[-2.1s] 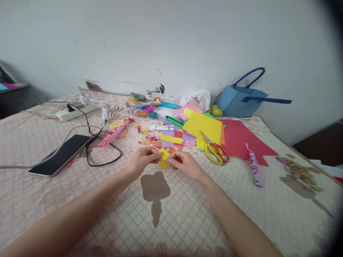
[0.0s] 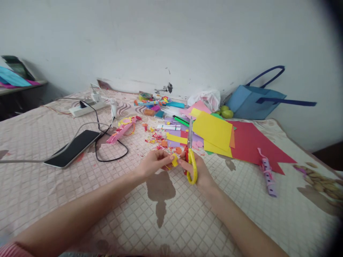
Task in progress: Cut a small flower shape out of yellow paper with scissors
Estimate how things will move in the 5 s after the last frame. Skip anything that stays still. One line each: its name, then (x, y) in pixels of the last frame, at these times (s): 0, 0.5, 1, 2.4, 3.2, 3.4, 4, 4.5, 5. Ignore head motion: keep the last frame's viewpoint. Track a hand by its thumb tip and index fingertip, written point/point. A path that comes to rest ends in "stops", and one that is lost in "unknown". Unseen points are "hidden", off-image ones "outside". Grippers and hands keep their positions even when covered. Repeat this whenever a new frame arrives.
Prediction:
left hand: (176, 158)/(172, 163) (174, 154)/(172, 163) (176, 160)/(171, 165) (174, 157)/(171, 164) (175, 160)/(170, 165) (175, 159)/(170, 164) (175, 159)/(170, 165) (177, 165)/(171, 167) (175, 160)/(170, 164)

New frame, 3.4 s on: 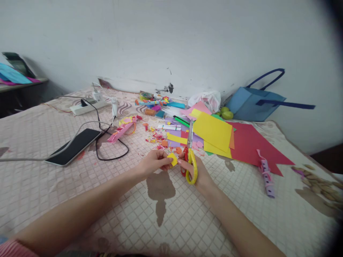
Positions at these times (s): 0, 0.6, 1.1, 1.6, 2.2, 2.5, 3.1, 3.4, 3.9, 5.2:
scissors with yellow and red handles: (190, 156) (190, 155) (191, 155) (189, 156) (189, 156) (191, 155) (190, 156) (188, 155) (190, 156) (188, 163)
small folded yellow paper piece: (173, 159) (173, 159) (174, 163) (174, 159) (172, 162) (174, 159) (173, 160) (174, 158) (174, 159) (175, 137)
left hand: (175, 159)/(170, 164) (175, 159)/(170, 165) (177, 164)/(171, 167) (175, 159)/(170, 164) (177, 168)/(170, 170) (176, 166)/(171, 168) (176, 165)/(170, 169) (175, 160)/(170, 163) (176, 161)/(171, 165) (176, 135)/(174, 141)
right hand: (177, 159)/(181, 159) (178, 159)/(181, 158) (179, 158)/(181, 158) (177, 160)/(180, 159) (176, 163)/(181, 159) (178, 160)/(182, 157) (176, 162)/(181, 158) (177, 161)/(181, 158) (177, 161)/(181, 158) (184, 156)/(179, 166)

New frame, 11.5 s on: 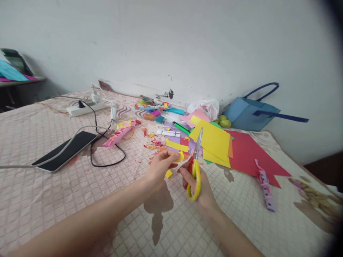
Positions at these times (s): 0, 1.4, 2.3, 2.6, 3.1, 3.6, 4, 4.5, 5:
scissors with yellow and red handles: (195, 166) (205, 165) (202, 168) stops
small folded yellow paper piece: (180, 157) (182, 164) (183, 168) stops
left hand: (180, 154)/(177, 159) (186, 161)/(180, 165) (186, 167)/(179, 169) (176, 154)/(172, 153) (144, 138)/(140, 133) unknown
right hand: (181, 168)/(185, 171) (191, 163)/(193, 167) (186, 168)/(190, 169) stops

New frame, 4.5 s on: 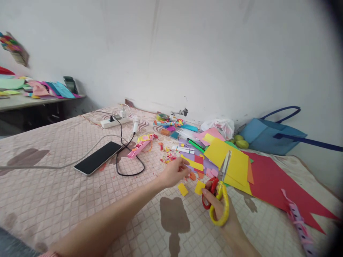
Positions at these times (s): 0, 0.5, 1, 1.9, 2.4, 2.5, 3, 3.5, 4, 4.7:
scissors with yellow and red handles: (219, 188) (219, 189) (221, 189) (220, 189) (221, 189) (221, 189) (220, 188) (206, 197) stops
small folded yellow paper piece: (199, 188) (200, 187) (200, 191) (199, 192) (199, 191) (200, 191) (197, 180) (193, 164) stops
left hand: (191, 171)/(189, 167) (205, 190)/(197, 190) (204, 192)/(197, 193) (202, 192)/(197, 192) (205, 190)/(197, 191) (205, 190)/(196, 191) (202, 180)/(194, 182) (196, 165)/(190, 168) stops
right hand: (203, 188)/(207, 189) (204, 188)/(207, 189) (204, 187)/(209, 191) (203, 188)/(207, 190) (205, 187)/(209, 190) (205, 187)/(208, 190) (208, 185)/(207, 192) (198, 192)/(199, 202) (196, 194)/(199, 202) (194, 195)/(199, 201)

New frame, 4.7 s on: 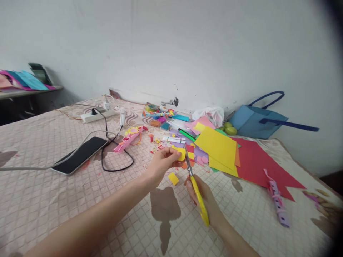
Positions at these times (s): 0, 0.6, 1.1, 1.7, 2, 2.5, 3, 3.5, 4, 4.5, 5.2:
scissors with yellow and red handles: (193, 183) (194, 183) (193, 183) (192, 183) (193, 183) (200, 179) (202, 177) (209, 174) (205, 179) (194, 181) (193, 181)
small folded yellow paper piece: (181, 154) (181, 154) (180, 153) (179, 152) (178, 151) (180, 160) (186, 183) (189, 175) (185, 164) (180, 152) (180, 152)
left hand: (183, 153)/(179, 157) (183, 153)/(179, 156) (181, 151)/(178, 154) (179, 149)/(177, 153) (178, 148)/(176, 152) (182, 158)/(179, 160) (188, 180)/(186, 181) (194, 176)/(186, 178) (189, 164)/(183, 166) (183, 153)/(176, 154) (182, 152)/(179, 155)
right hand: (183, 184)/(188, 189) (183, 183)/(191, 190) (183, 183)/(191, 190) (182, 183)/(191, 191) (182, 185)/(191, 193) (191, 175)/(194, 186) (186, 181)/(193, 181) (195, 175)/(198, 177) (198, 172)/(196, 183) (185, 182)/(191, 189) (184, 183)/(191, 189)

